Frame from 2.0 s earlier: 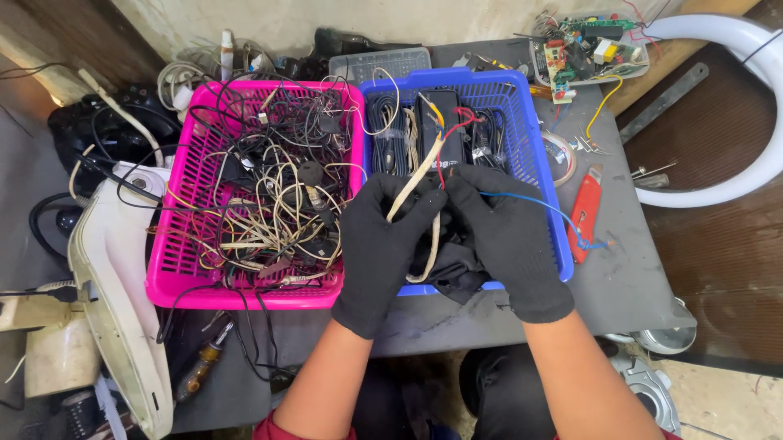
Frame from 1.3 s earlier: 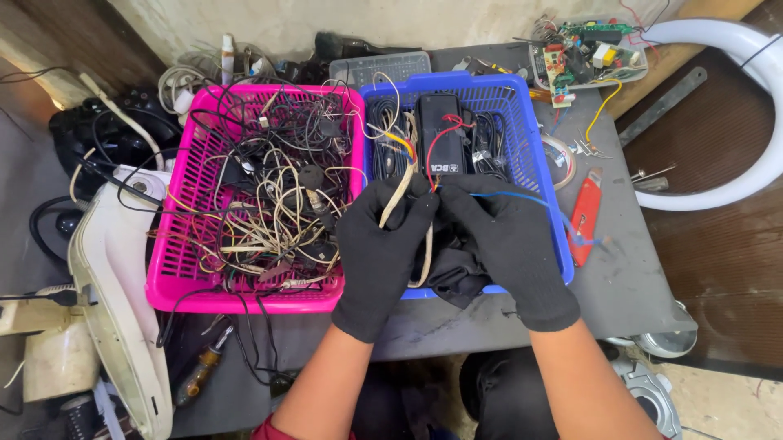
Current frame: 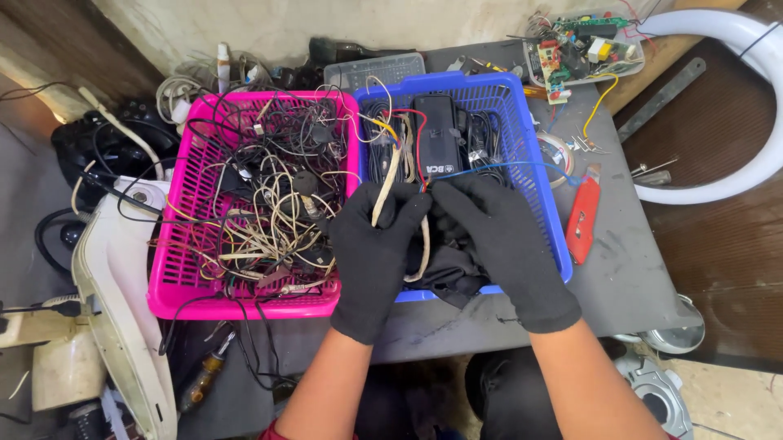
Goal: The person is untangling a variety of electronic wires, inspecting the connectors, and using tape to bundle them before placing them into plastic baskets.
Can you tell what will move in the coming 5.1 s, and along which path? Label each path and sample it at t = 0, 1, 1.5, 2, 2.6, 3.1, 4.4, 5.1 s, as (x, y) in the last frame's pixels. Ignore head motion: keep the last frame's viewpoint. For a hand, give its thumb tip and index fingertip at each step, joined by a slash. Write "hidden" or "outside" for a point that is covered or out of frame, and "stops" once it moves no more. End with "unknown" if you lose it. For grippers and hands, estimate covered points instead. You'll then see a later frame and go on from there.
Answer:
white cable with red, blue and yellow wires: (425, 232) (418, 237) (422, 231) (428, 238) (430, 241) (436, 245) (443, 243) (442, 237)
left hand: (418, 196)/(405, 197) (412, 192)/(402, 203) (417, 196)/(398, 213) (423, 206)/(399, 230) (433, 205)/(401, 224) (415, 194)/(410, 187) (409, 187)/(380, 211) (422, 196)/(409, 206)
right hand: (438, 184)/(433, 182) (424, 180)/(434, 182) (430, 183)/(430, 189) (436, 183)/(431, 192) (428, 184)/(421, 194) (431, 190)/(428, 201) (434, 202)/(469, 220) (443, 192)/(460, 210)

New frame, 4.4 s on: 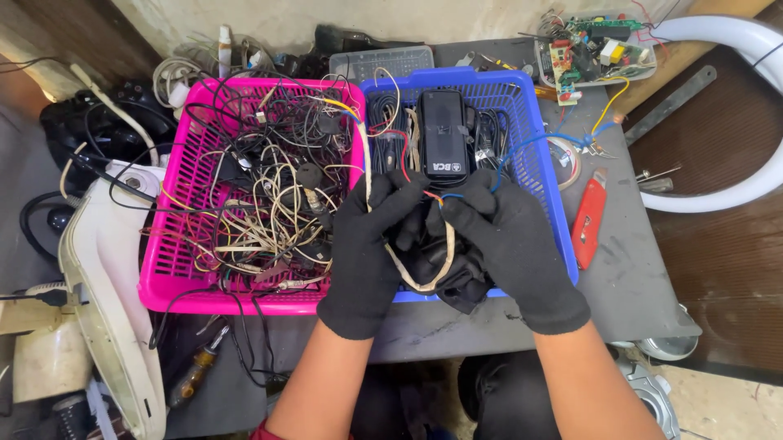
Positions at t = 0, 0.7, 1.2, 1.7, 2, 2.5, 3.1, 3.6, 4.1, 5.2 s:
white cable with red, blue and yellow wires: (450, 242) (450, 237) (453, 240) (455, 247) (456, 247) (456, 246) (467, 238) (466, 240) stops
left hand: (418, 184)/(387, 207) (432, 193)/(418, 203) (437, 191)/(430, 192) (435, 192)/(416, 152) (441, 191)/(426, 152) (435, 181)/(420, 176) (423, 172)/(415, 159) (439, 187)/(438, 168) (445, 185)/(445, 174) (442, 182)/(440, 169)
right hand: (442, 201)/(478, 220) (451, 190)/(468, 210) (446, 210)/(461, 133) (445, 218)/(452, 136) (443, 217)/(431, 154) (442, 212)/(437, 174) (442, 197)/(444, 173) (457, 201)/(456, 155) (452, 187)/(445, 166) (452, 202)/(451, 173)

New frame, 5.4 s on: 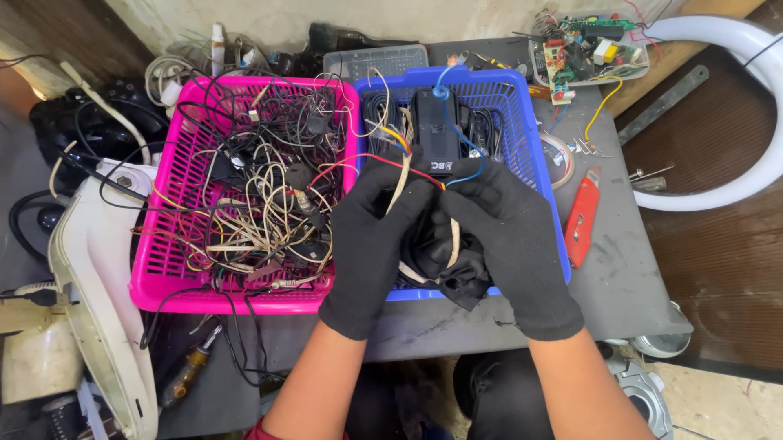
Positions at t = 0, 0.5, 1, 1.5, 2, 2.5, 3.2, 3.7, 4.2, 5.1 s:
white cable with red, blue and yellow wires: (455, 237) (455, 237) (459, 235) (449, 236) (447, 240) (459, 240) (454, 238) (446, 233) (450, 235) (485, 237)
left hand: (427, 184)/(421, 175) (401, 177)/(411, 168) (438, 191)/(420, 183) (433, 188)/(412, 182) (432, 179)/(412, 185) (423, 185)/(403, 180) (433, 190)/(407, 183) (433, 187)/(410, 182) (433, 185)/(410, 176) (449, 204)/(439, 213)
right hand: (446, 197)/(447, 169) (454, 192)/(454, 177) (448, 188)/(447, 169) (442, 190)/(437, 177) (427, 205)/(420, 179) (454, 197)/(434, 188) (451, 195)/(431, 190) (447, 174)/(434, 168) (443, 188)/(436, 173) (480, 205)/(472, 170)

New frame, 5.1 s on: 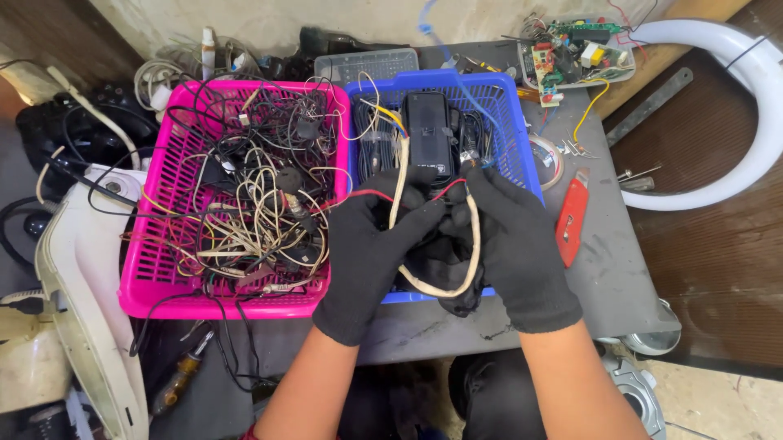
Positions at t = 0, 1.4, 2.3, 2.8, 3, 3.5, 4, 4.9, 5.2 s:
white cable with red, blue and yellow wires: (475, 237) (465, 230) (447, 230) (452, 229) (452, 230) (443, 228) (443, 232) (449, 240) (457, 236)
left hand: (438, 206)/(429, 215) (481, 191)/(472, 156) (458, 188)/(458, 168) (456, 189)/(432, 140) (456, 187)/(445, 157) (450, 178)/(443, 170) (456, 179)/(452, 169) (462, 189)/(457, 175) (462, 185)/(459, 163)
right hand: (470, 206)/(462, 171) (487, 186)/(472, 167) (468, 177)/(459, 162) (471, 169)/(466, 156) (463, 181)/(464, 159) (466, 181)/(459, 162) (467, 184)/(462, 167) (459, 196)/(457, 167) (470, 184)/(472, 163)

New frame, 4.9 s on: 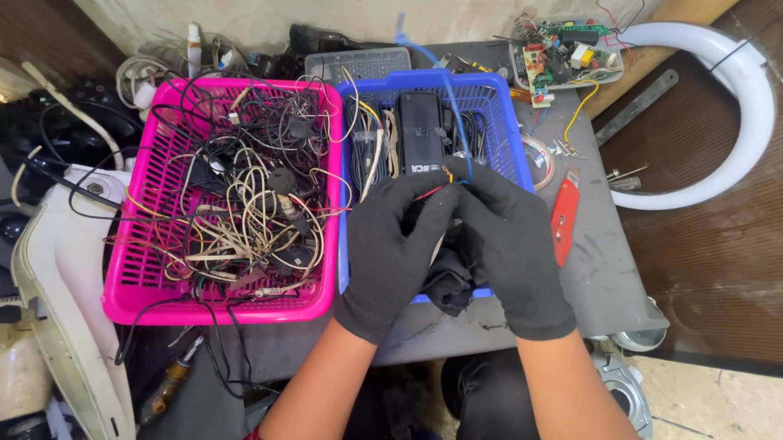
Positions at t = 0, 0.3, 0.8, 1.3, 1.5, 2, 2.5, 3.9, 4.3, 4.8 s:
left hand: (452, 191)/(447, 177) (453, 187)/(449, 165) (460, 201)/(450, 182) (457, 197)/(447, 180) (442, 192)/(434, 179) (453, 194)/(448, 180) (450, 202)/(444, 190) (456, 202)/(437, 180) (440, 210)/(431, 203) (460, 221)/(439, 174)
right hand: (450, 198)/(447, 168) (460, 186)/(463, 165) (465, 187)/(463, 168) (460, 191)/(456, 172) (460, 190)/(449, 167) (461, 194)/(441, 177) (451, 183)/(446, 171) (456, 179)/(442, 173) (470, 171)/(457, 195) (463, 172)/(453, 169)

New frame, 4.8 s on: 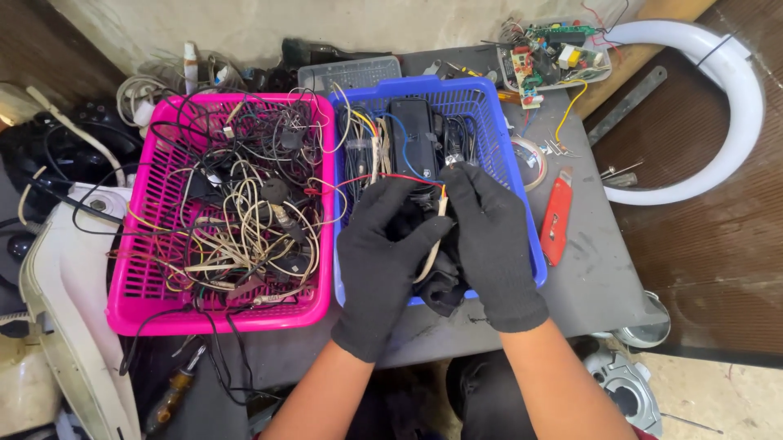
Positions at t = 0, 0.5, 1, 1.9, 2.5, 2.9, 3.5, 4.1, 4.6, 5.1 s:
white cable with red, blue and yellow wires: (438, 238) (448, 233) (447, 249) (437, 241) (428, 242) (424, 242) (428, 244) (428, 244) (408, 246) (403, 250)
left hand: (445, 221)/(422, 175) (400, 192)/(410, 176) (455, 219)/(461, 202) (383, 193)/(404, 199) (405, 207)/(427, 175) (426, 191)/(421, 180) (419, 198)/(425, 187) (413, 202)/(394, 214) (418, 192)/(387, 223) (412, 197)/(395, 217)
right hand: (447, 173)/(438, 171) (462, 167)/(450, 164) (455, 177)/(446, 171) (443, 175)/(435, 176) (439, 178)/(432, 178) (438, 178)/(432, 177) (441, 179)/(432, 176) (441, 178)/(433, 174) (440, 188)/(419, 181) (422, 205)/(416, 186)

